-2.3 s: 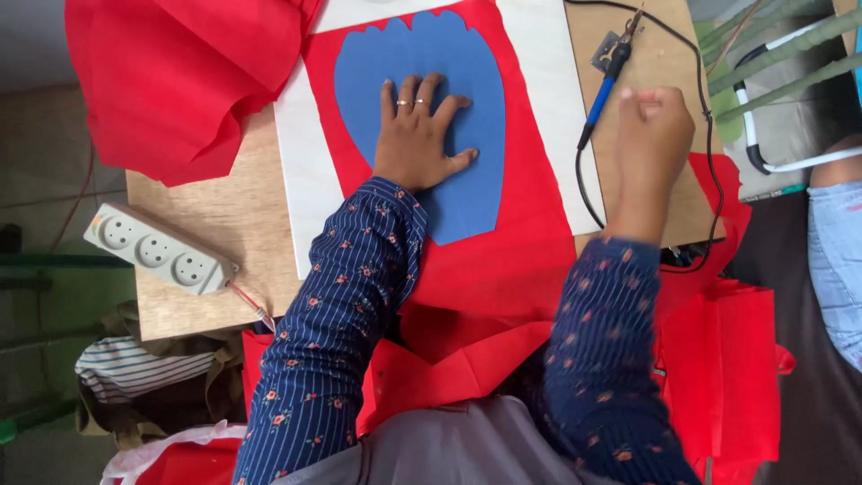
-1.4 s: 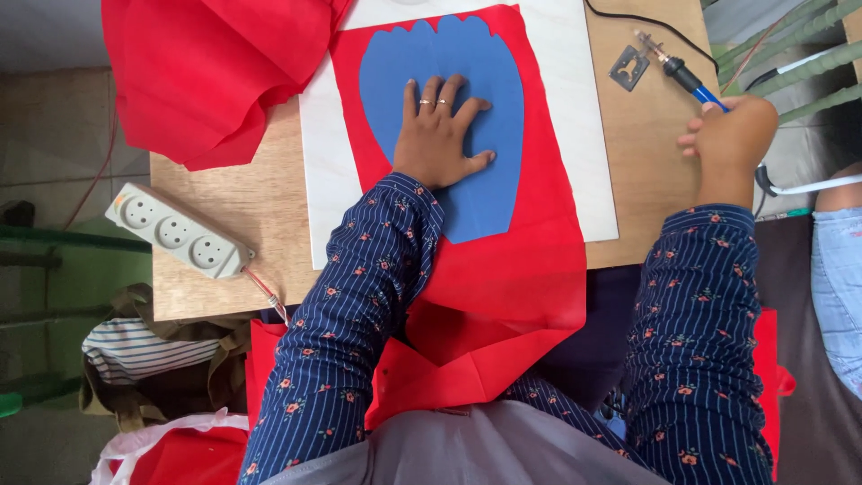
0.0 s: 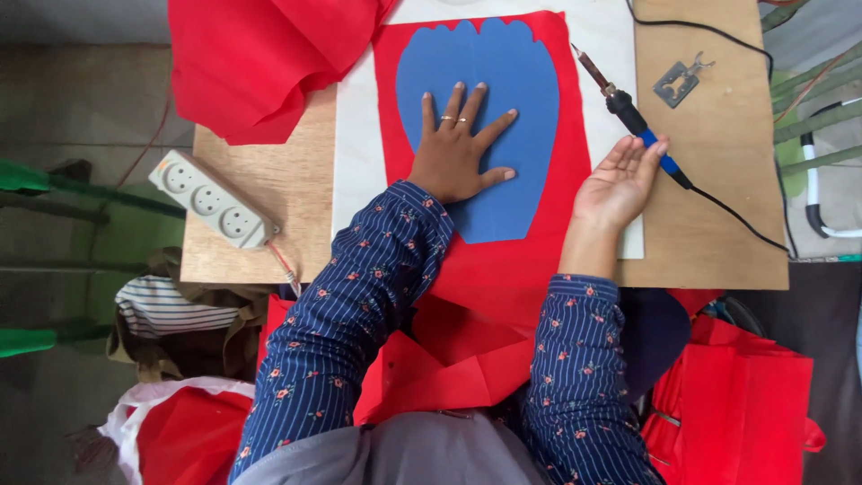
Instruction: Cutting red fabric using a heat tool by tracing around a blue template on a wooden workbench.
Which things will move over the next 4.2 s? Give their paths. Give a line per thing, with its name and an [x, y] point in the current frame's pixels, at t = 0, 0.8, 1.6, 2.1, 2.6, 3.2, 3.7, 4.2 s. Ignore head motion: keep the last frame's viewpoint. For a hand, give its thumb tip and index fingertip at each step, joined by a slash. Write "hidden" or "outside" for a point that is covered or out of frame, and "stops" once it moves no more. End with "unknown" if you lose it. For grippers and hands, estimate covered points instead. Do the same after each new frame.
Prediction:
blue and black soldering iron: [633, 121] [629, 121] [629, 122] [629, 123] [634, 114] [627, 90] stops
left hand: [517, 172]/[514, 109] [499, 175]/[497, 112] [496, 172]/[494, 109] [496, 172]/[493, 109] [496, 171]/[492, 107] [492, 114]/[472, 62] [499, 110]/[480, 60] [499, 110]/[481, 57]
right hand: [665, 150]/[663, 136] [663, 148]/[659, 131] [664, 151]/[657, 136] [663, 149]/[657, 136] [666, 141]/[666, 123] [661, 114]/[659, 100] stops

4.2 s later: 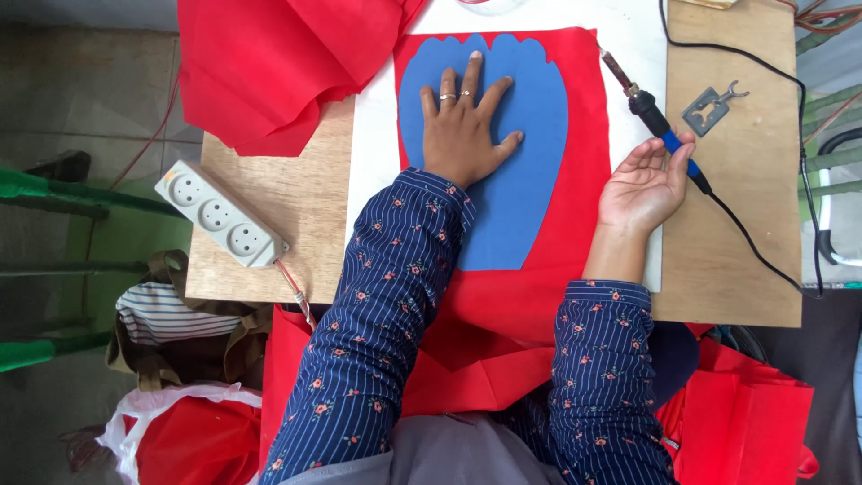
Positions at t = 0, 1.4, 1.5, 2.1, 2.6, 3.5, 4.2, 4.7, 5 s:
blue and black soldering iron: [655, 121] [681, 126] [707, 130] [723, 202] [710, 230] [669, 202] [619, 225] [607, 223] [604, 224]
left hand: [523, 133]/[507, 76] [522, 134]/[526, 100] [521, 135]/[535, 113] [527, 163]/[543, 123] [523, 174]/[536, 139] [536, 189]/[544, 162] [537, 188]/[547, 150] stops
right hand: [691, 148]/[687, 134] [718, 160]/[711, 142] [750, 166]/[738, 144] [757, 218]/[757, 208] [752, 236]/[745, 232] [683, 184]/[700, 192] [615, 220]/[630, 234] [602, 223]/[616, 238] [598, 223]/[612, 236]

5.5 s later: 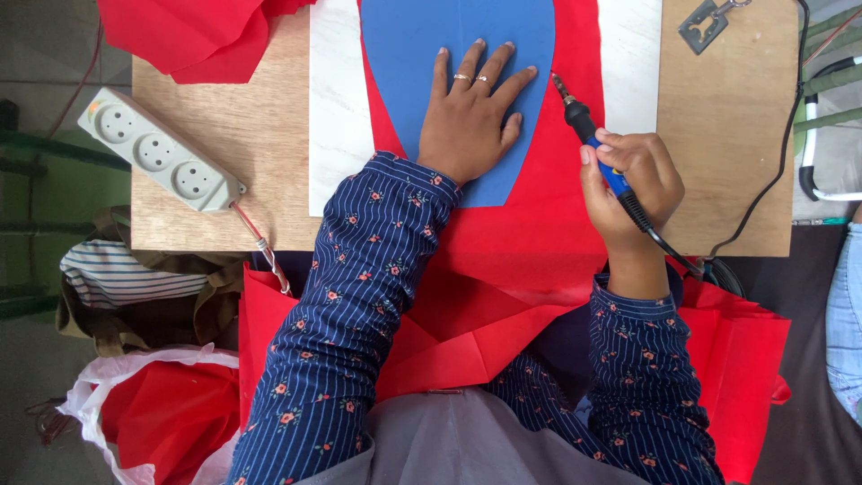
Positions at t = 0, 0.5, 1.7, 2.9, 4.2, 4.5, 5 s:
blue and black soldering iron: [593, 140] [574, 149] [561, 165] [551, 195] [534, 233] [531, 241] [522, 254]
left hand: [524, 113]/[533, 65] [523, 117]/[534, 65] [512, 169]/[521, 108] [504, 182]/[521, 128] [505, 189]/[517, 133] stops
right hand: [587, 141]/[602, 157] [558, 163]/[580, 173] [545, 189]/[570, 203] [535, 220]/[559, 236] [521, 268]/[542, 276] [515, 276]/[536, 283] [505, 290]/[522, 295]

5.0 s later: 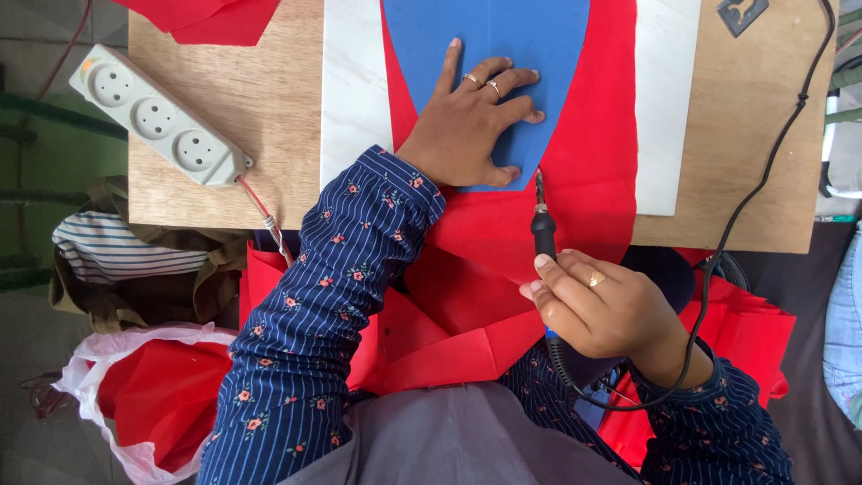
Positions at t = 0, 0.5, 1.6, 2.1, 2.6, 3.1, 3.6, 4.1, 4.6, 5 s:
blue and black soldering iron: [545, 248] [541, 263] [766, 248] [813, 100] outside outside stops
left hand: [523, 178]/[540, 117] [524, 178]/[541, 117] [519, 131]/[546, 78] [520, 132]/[553, 18] [525, 116]/[557, 21] [522, 104]/outside [518, 107]/outside [519, 106]/outside [521, 104]/outside [518, 107]/outside
right hand: [527, 285]/[544, 290] [518, 303]/[542, 306] [760, 301]/[820, 324] [846, 126]/[849, 113] outside outside outside outside stops

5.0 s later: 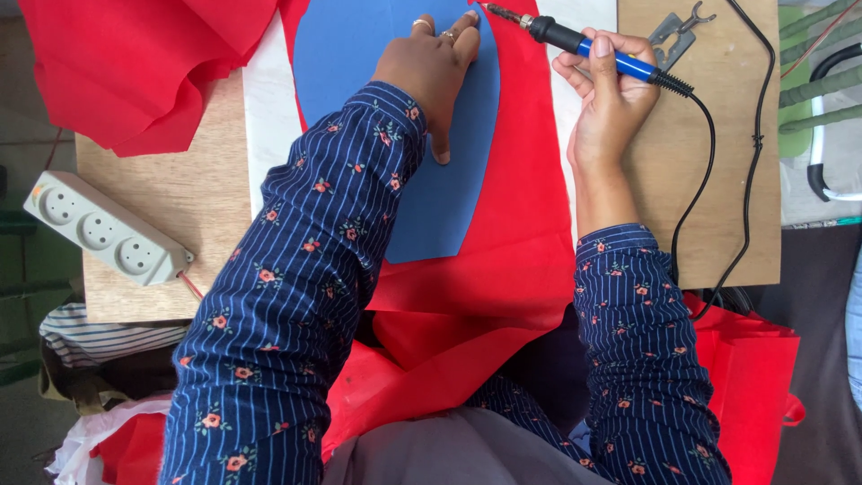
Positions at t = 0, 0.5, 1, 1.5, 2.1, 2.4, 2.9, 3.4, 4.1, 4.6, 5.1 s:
blue and black soldering iron: [570, 40] [562, 43] [538, 55] [548, 57] [545, 72] [545, 79] [541, 88] [542, 100] [532, 126] [530, 142] [528, 154]
right hand: [601, 40]/[598, 43] [590, 45]/[589, 47] [550, 63]/[552, 58] [567, 63]/[567, 62] [558, 78]/[561, 79] [550, 86]/[554, 85] [542, 92]/[546, 89] [545, 104]/[549, 104] [530, 141]/[534, 139] [524, 157]/[531, 161] [523, 171]/[528, 174]

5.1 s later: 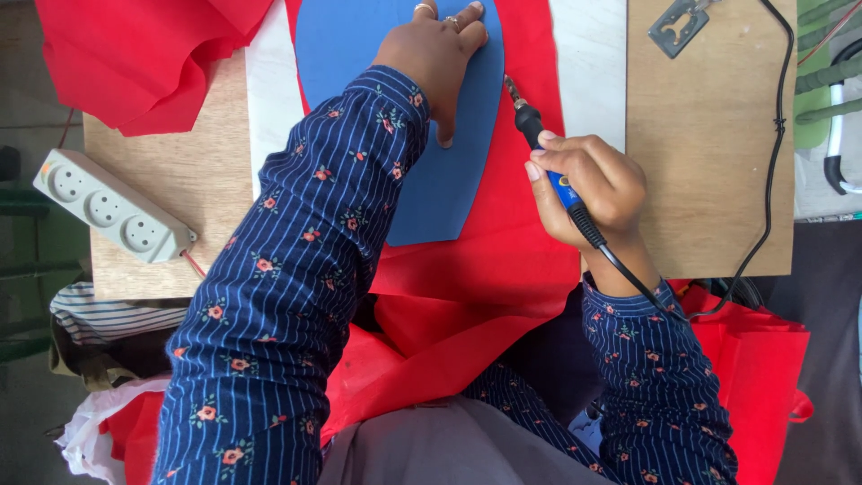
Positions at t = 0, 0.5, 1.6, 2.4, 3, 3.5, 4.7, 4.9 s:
blue and black soldering iron: [539, 139] [714, 56] outside outside outside outside outside outside
left hand: [449, 145]/[486, 32] [445, 125]/[476, 32] [456, 71]/[453, 15] [464, 55]/outside [465, 54]/outside [462, 54]/outside [463, 54]/outside [465, 53]/outside
right hand: [533, 157]/[538, 160] [759, 74]/[767, 81] outside outside outside outside outside outside

